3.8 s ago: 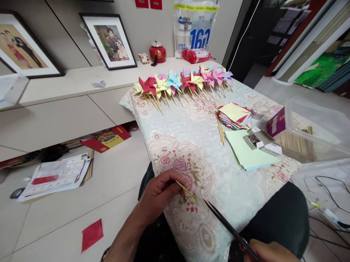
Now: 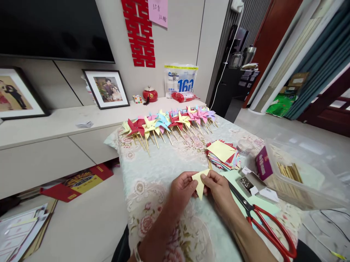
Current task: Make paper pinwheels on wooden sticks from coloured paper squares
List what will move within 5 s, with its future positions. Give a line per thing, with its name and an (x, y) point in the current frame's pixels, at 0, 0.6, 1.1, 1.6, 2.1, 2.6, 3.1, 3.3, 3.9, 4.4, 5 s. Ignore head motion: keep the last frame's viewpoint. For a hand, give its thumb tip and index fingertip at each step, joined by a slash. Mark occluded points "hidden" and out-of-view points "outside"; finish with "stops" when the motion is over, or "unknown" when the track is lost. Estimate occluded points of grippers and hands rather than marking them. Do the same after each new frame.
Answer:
yellow paper square: (200, 182) (200, 182) (200, 182) (199, 181) (197, 176) (192, 177) (196, 178) (196, 179) (196, 179) (196, 179) (197, 184)
right hand: (200, 173)/(206, 185) (201, 172)/(204, 184) (201, 172)/(201, 182) (206, 170)/(200, 182) (195, 181)/(195, 180) (208, 171)/(201, 174) (206, 173)/(200, 174) (206, 174)/(199, 174) (203, 179)/(198, 175) (203, 178)/(198, 175) (210, 171)/(201, 172)

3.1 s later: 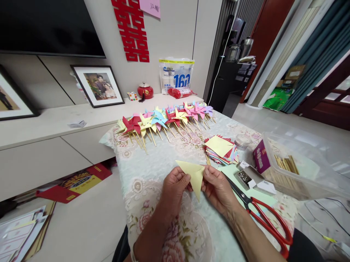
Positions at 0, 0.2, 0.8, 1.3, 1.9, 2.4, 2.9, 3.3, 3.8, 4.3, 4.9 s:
yellow paper square: (194, 175) (194, 176) (194, 175) (194, 175) (195, 180) (198, 186) (199, 186) (198, 187) (203, 180) stops
left hand: (193, 175)/(191, 172) (194, 174)/(192, 171) (193, 173)/(192, 171) (193, 174)/(194, 170) (194, 177)/(190, 173) (196, 178)/(194, 173) (197, 180)/(195, 173) (197, 179)/(195, 172) (206, 195)/(198, 167) (203, 190)/(198, 170) (201, 186)/(201, 171)
right hand: (204, 169)/(198, 170) (204, 170)/(197, 170) (201, 175)/(196, 171) (201, 174)/(196, 171) (208, 167)/(199, 168) (203, 172)/(196, 175) (204, 172)/(197, 175) (200, 177)/(198, 174) (201, 174)/(202, 168) (203, 175)/(203, 167) (205, 176)/(204, 167)

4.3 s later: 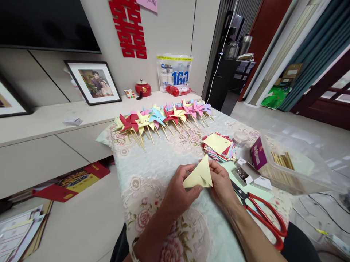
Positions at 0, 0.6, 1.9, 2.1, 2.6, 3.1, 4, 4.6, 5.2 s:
yellow paper square: (200, 175) (200, 175) (188, 175) (188, 173) (192, 172) (190, 178) (179, 169) stops
left hand: (200, 186)/(196, 167) (199, 183)/(198, 168) (191, 173)/(189, 167) (189, 171)/(188, 164) (190, 172)/(189, 167) (194, 176)/(193, 169) (183, 168)/(183, 164) (182, 168)/(181, 164) (181, 167)/(182, 159)
right hand: (201, 172)/(201, 164) (203, 173)/(202, 164) (195, 176)/(192, 164) (191, 182)/(188, 165) (198, 172)/(202, 154) (197, 174)/(199, 155) (186, 186)/(181, 186) (187, 186)/(182, 185) (186, 180)/(188, 177)

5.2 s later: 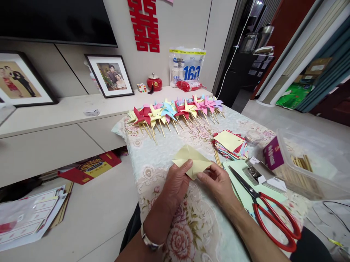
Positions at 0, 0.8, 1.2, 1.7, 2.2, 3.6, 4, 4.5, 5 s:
yellow paper square: (192, 161) (204, 156) (200, 157) (199, 158) (198, 159) (200, 163) (200, 163) (200, 164) (203, 171)
left hand: (194, 159)/(194, 152) (215, 174)/(211, 161) (202, 158)/(201, 158) (202, 159)/(201, 155) (203, 164)/(200, 157) (206, 170)/(205, 166) (205, 170)/(204, 167) (205, 170)/(204, 167) (203, 173)/(201, 165)
right hand: (198, 173)/(199, 170) (210, 169)/(206, 166) (207, 171)/(199, 166) (207, 168)/(202, 168) (206, 170)/(203, 170) (206, 171)/(210, 177) (206, 171)/(209, 176) (206, 171)/(210, 177) (217, 162)/(217, 150)

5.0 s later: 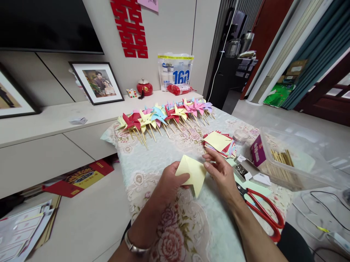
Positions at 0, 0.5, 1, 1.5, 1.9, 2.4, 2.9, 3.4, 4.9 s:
yellow paper square: (192, 173) (194, 179) (194, 179) (197, 175) (200, 168) (196, 171) (194, 172) (196, 172) (188, 171)
left hand: (191, 175)/(191, 167) (190, 183)/(194, 173) (192, 183)/(195, 174) (197, 168)/(195, 165) (202, 173)/(199, 163) (202, 175)/(198, 165) (197, 174)/(194, 166) (198, 175)/(195, 166) (190, 172)/(189, 165)
right hand: (204, 163)/(205, 151) (194, 184)/(193, 156) (195, 181)/(194, 156) (197, 176)/(198, 153) (201, 168)/(204, 150) (197, 172)/(198, 154) (198, 170)/(199, 153) (195, 173)/(199, 153) (202, 166)/(203, 155)

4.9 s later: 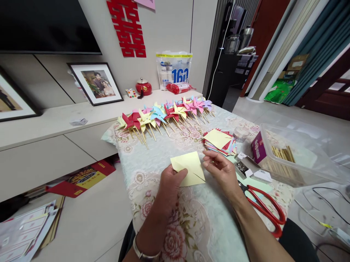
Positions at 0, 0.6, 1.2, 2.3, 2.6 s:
right hand: (202, 164)/(202, 153) (193, 175)/(191, 175) (191, 178)/(191, 182) (193, 171)/(196, 177) (194, 170)/(197, 176)

